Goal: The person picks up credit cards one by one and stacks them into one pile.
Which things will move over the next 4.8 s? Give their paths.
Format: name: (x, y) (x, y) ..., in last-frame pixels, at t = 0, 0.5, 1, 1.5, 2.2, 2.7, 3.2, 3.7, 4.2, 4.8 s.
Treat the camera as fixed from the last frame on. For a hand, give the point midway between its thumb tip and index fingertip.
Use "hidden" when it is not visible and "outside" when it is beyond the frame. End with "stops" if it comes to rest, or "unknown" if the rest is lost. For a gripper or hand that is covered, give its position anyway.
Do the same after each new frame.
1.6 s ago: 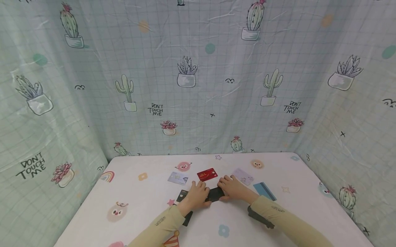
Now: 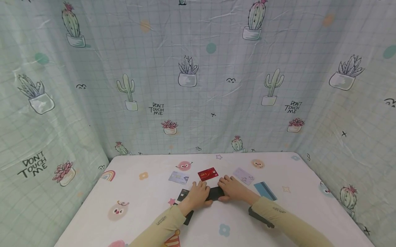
plain black chip card: (215, 193) (215, 194) (215, 195) (216, 195) (217, 197) (217, 199) (218, 200) (218, 203) (218, 205) (218, 209)
left hand: (209, 196) (210, 196) (210, 196) (209, 197) (210, 199) (210, 201) (210, 203) (210, 206) (210, 208) (210, 212)
right hand: (217, 194) (217, 195) (218, 196) (218, 196) (219, 197) (220, 199) (220, 201) (221, 204) (223, 206) (224, 210)

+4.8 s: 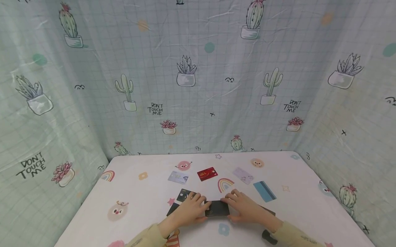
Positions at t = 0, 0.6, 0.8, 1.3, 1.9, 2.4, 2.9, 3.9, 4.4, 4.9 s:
plain black chip card: (217, 209) (217, 212) (216, 212) (214, 215) stops
left hand: (209, 212) (208, 215) (207, 215) (205, 219) stops
right hand: (223, 209) (223, 213) (222, 214) (221, 216) stops

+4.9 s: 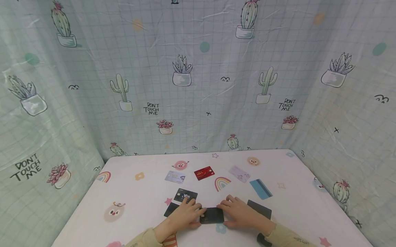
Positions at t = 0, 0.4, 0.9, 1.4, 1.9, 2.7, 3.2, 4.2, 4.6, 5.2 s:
left hand: (203, 218) (202, 219) (203, 218) (202, 218) (201, 217) (185, 204) (180, 199) (180, 198) stops
right hand: (219, 217) (218, 217) (219, 217) (218, 217) (217, 216) (208, 205) (201, 201) (192, 201) (190, 201) (188, 199)

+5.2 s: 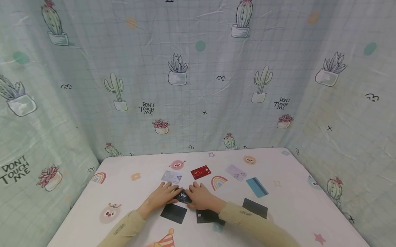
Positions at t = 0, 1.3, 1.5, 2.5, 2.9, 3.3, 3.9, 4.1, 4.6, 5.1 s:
black VIP card: (183, 196) (183, 196) (183, 197) (185, 197) (186, 198) (185, 198) (185, 198) (186, 199) (188, 202) (192, 206)
left hand: (179, 196) (179, 197) (179, 197) (182, 197) (182, 198) (182, 198) (180, 199) (180, 199) (183, 203) (185, 208)
right hand: (185, 199) (186, 199) (186, 199) (188, 200) (189, 200) (188, 200) (188, 200) (189, 200) (192, 203) (195, 207)

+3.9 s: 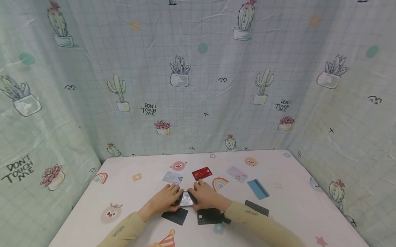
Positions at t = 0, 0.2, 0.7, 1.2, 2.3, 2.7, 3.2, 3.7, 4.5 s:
black VIP card: (186, 198) (187, 199) (190, 202) (193, 207) (204, 214) (206, 213) (208, 212) (209, 213) (208, 217)
left hand: (181, 200) (181, 200) (184, 204) (186, 209) (197, 218) (199, 217) (200, 216) (200, 218) (201, 221)
right hand: (189, 201) (190, 201) (193, 204) (196, 208) (208, 214) (211, 214) (213, 212) (214, 214) (214, 218)

